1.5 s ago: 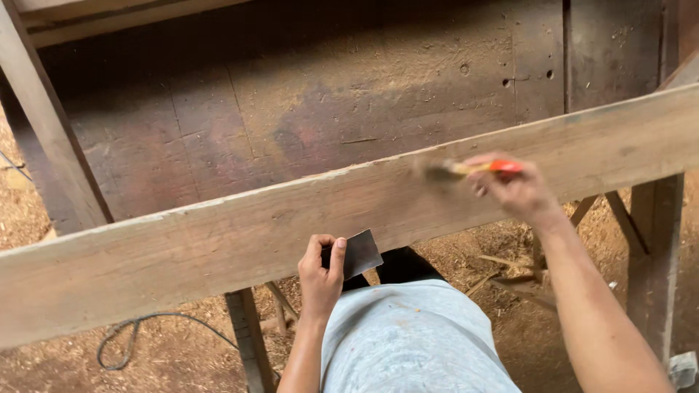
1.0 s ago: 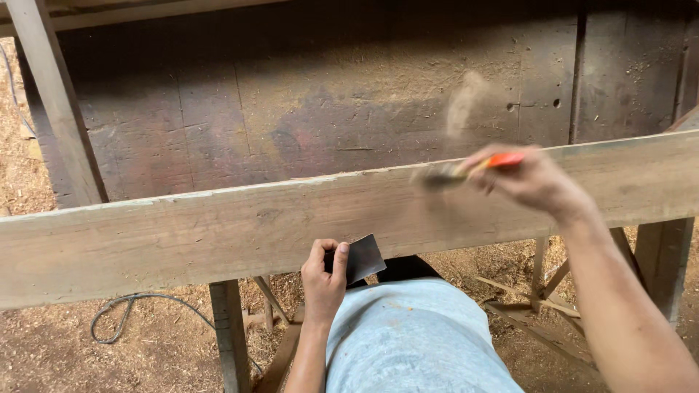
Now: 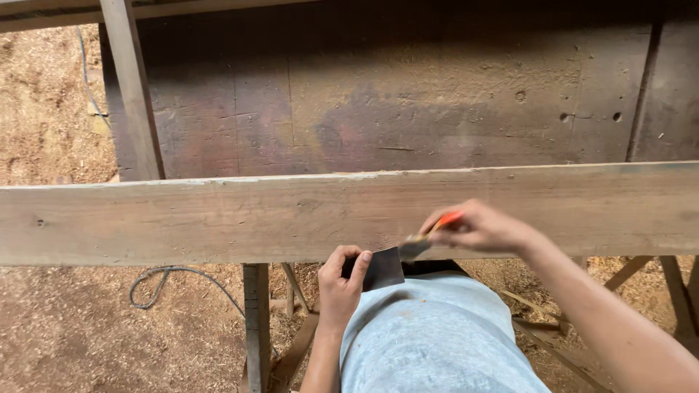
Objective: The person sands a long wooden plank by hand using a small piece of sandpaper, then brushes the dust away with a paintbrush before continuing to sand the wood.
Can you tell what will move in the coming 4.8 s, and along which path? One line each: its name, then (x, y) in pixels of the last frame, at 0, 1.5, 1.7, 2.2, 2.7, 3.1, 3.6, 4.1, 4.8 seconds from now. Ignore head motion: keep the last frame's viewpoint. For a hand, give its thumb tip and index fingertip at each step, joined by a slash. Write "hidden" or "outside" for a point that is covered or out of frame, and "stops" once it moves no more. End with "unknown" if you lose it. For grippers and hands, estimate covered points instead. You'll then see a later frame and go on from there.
paintbrush with orange-tipped handle: (426, 236) (333, 240) (359, 169) (350, 171) (361, 201) (379, 195) (416, 172) (393, 227) (422, 248)
small dark sandpaper piece: (378, 269) (398, 267) (401, 260) (395, 253) (385, 252) (368, 254) (347, 262) (336, 261) (344, 244)
left hand: (366, 253)/(361, 255) (390, 245)/(383, 240) (394, 246)/(389, 243) (390, 239)/(383, 237) (378, 239)/(373, 240) (360, 239)/(355, 239) (342, 244)/(336, 244) (333, 245)/(328, 243) (330, 228)/(329, 232)
right hand: (440, 228)/(430, 225) (346, 234)/(333, 224) (353, 188)/(345, 179) (349, 184)/(343, 175) (367, 195)/(361, 190) (386, 190)/(380, 184) (412, 184)/(410, 176) (401, 228)/(399, 226) (437, 240)/(428, 239)

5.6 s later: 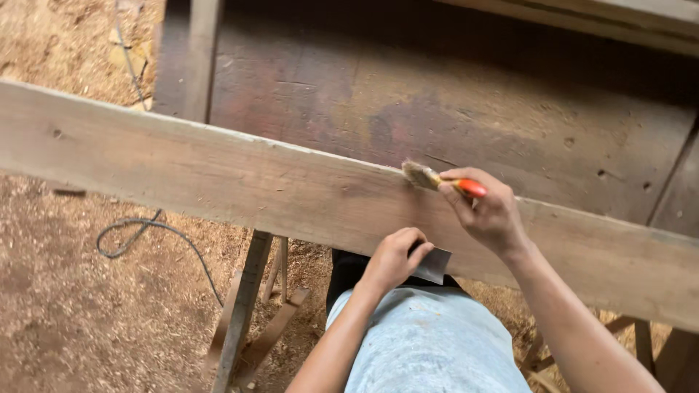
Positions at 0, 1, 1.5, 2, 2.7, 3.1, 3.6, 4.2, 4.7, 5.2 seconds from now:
paintbrush with orange-tipped handle: (441, 182) (358, 174) (343, 168) (337, 176) (419, 188) (426, 205) (447, 233) (470, 213) (473, 194) (411, 191)
small dark sandpaper piece: (430, 263) (409, 245) (373, 243) (358, 246) (353, 238) (356, 234) (358, 234) (374, 239) (386, 247) (400, 258)
left hand: (427, 246)/(421, 242) (404, 230)/(395, 229) (365, 230)/(363, 227) (358, 228)/(355, 226) (342, 222)/(339, 222) (348, 219)/(344, 219) (343, 218)/(340, 220) (366, 226)/(360, 225) (384, 233)/(378, 230) (398, 244)/(390, 241)
right hand: (433, 197)/(430, 186) (361, 190)/(355, 178) (340, 182)/(335, 170) (346, 181)/(347, 169) (419, 191)/(418, 185) (433, 211)/(430, 205) (448, 237)/(443, 230) (464, 229)/(459, 218) (467, 213)/(463, 204) (415, 198)/(415, 190)

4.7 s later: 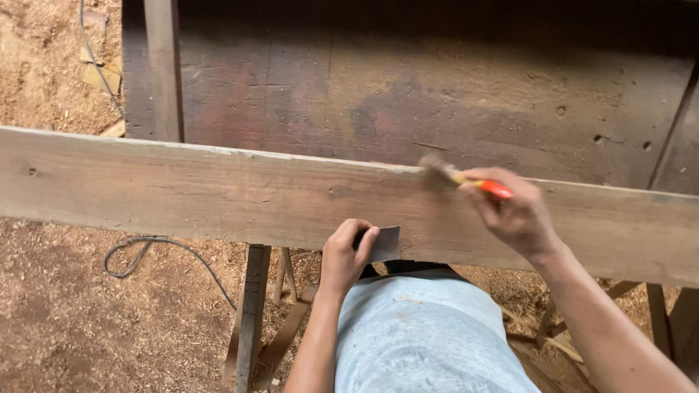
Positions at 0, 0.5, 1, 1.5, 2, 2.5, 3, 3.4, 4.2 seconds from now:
paintbrush with orange-tipped handle: (462, 179) (398, 184) (372, 180) (433, 198) (412, 181) (355, 192) (335, 167) (281, 207) (253, 159)
small dark sandpaper piece: (381, 243) (396, 252) (377, 243) (340, 226) (358, 233) (363, 238) (359, 234) (344, 239) (313, 242)
left hand: (377, 229)/(370, 227) (392, 239)/(384, 236) (368, 234)/(362, 231) (330, 213)/(325, 213) (353, 218)/(346, 216) (361, 223)/(355, 220) (353, 219)/(348, 216) (335, 224)/(329, 218) (311, 226)/(308, 226)
right hand: (458, 200)/(454, 191) (403, 191)/(402, 182) (375, 181)/(375, 176) (437, 215)/(432, 208) (423, 183)/(417, 176) (366, 195)/(362, 183) (334, 177)/(334, 164) (288, 202)/(285, 194) (256, 183)/(248, 177)

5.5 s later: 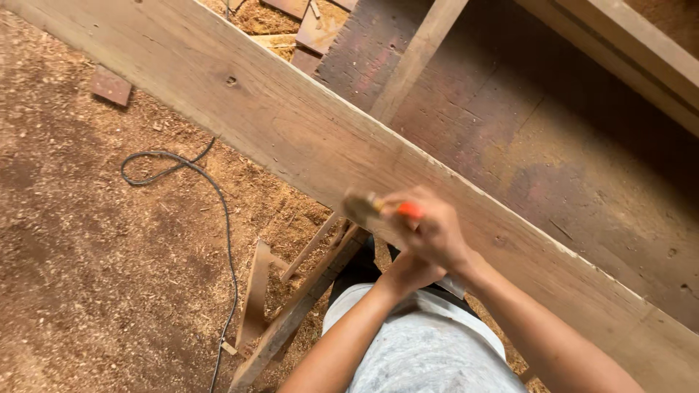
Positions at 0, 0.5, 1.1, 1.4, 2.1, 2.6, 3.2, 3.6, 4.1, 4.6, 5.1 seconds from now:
paintbrush with orange-tipped handle: (381, 207) (448, 173) (457, 141) (464, 154) (482, 179) (457, 204) (376, 197) (381, 201) (445, 254) (496, 291) (499, 290)
small dark sandpaper piece: (451, 285) (455, 278) (454, 277) (454, 275) (421, 249) (424, 253) (416, 272) (412, 277) (361, 249) (437, 233) (436, 244)
left hand: (454, 257)/(460, 243) (456, 260)/(448, 257) (456, 259)/(447, 255) (457, 258)/(449, 254) (423, 235)/(416, 231) (425, 240)/(418, 234) (415, 247)/(409, 243) (412, 259)/(406, 250) (351, 232)/(348, 232) (430, 217)/(423, 216) (433, 227)/(426, 225)
right hand: (401, 208)/(399, 196) (432, 185)/(432, 174) (449, 150)/(451, 141) (460, 158)/(463, 150) (485, 190)/(493, 190) (463, 211)/(464, 200) (387, 203)/(384, 190) (398, 212)/(398, 204) (454, 252)/(450, 251) (491, 289)/(484, 285) (511, 307)/(505, 300)

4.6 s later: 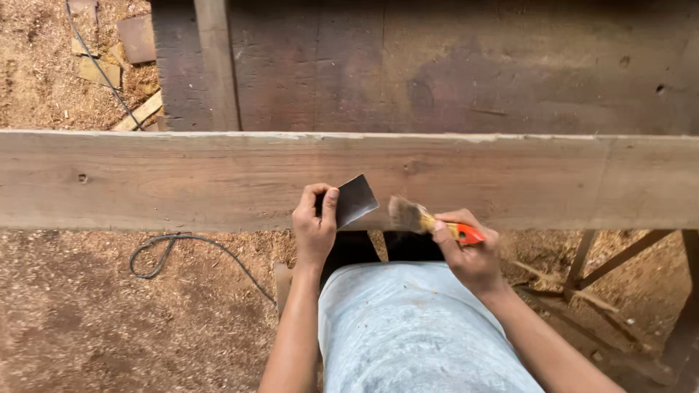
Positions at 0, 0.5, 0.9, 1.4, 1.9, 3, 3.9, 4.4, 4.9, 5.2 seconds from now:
paintbrush with orange-tipped handle: (435, 224) (428, 224) (444, 241) (530, 254) (545, 268) (598, 249) (582, 250) (596, 253) (653, 219) (618, 210)
small dark sandpaper piece: (352, 201) (359, 211) (367, 210) (405, 215) (431, 227) (458, 214) (506, 232) (503, 228) (509, 227) (523, 224)
left hand: (332, 192)/(331, 193) (343, 198)/(339, 199) (354, 198)/(348, 199) (396, 200)/(389, 201) (426, 209)/(416, 210) (455, 202)/(445, 202) (504, 218)/(492, 218) (501, 211)/(485, 211) (506, 211)/(490, 210) (523, 208)/(506, 208)
right hand: (426, 226)/(422, 224) (446, 234)/(442, 229) (455, 255)/(448, 251) (515, 258)/(511, 251) (529, 274)/(527, 263) (599, 255)/(589, 250) (588, 266)/(580, 257) (611, 267)/(599, 260) (660, 226)/(648, 222) (645, 234)/(627, 224)

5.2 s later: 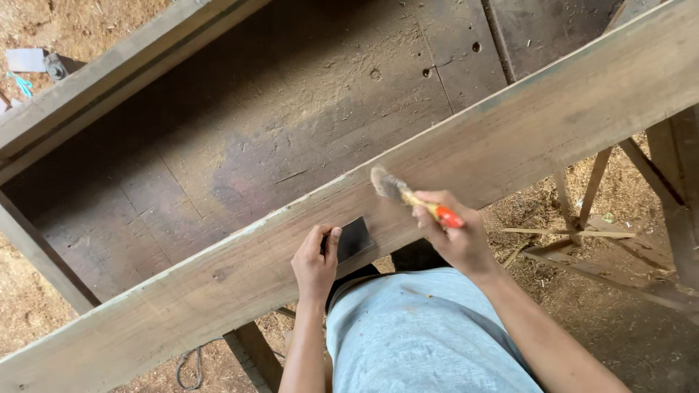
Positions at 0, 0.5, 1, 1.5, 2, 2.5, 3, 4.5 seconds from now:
paintbrush with orange-tipped handle: (414, 199) (445, 235) (431, 245) (331, 261) (335, 254) (348, 197) (313, 216) (273, 253)
small dark sandpaper piece: (351, 240) (347, 239) (310, 261) (274, 266) (249, 269) (271, 276) (293, 267) (334, 176)
left hand: (338, 229)/(331, 231) (333, 227)/(328, 229) (296, 250)/(293, 251) (260, 256)/(258, 258) (235, 259)/(234, 261) (261, 263)/(259, 262) (280, 253)/(278, 254) (280, 263)/(277, 257)
right hand: (440, 215)/(438, 205) (452, 238)/(451, 230) (409, 253)/(410, 246) (338, 268)/(341, 256) (343, 263)/(345, 254) (341, 210)/(344, 203) (318, 209)/(318, 203) (339, 187)/(334, 172)

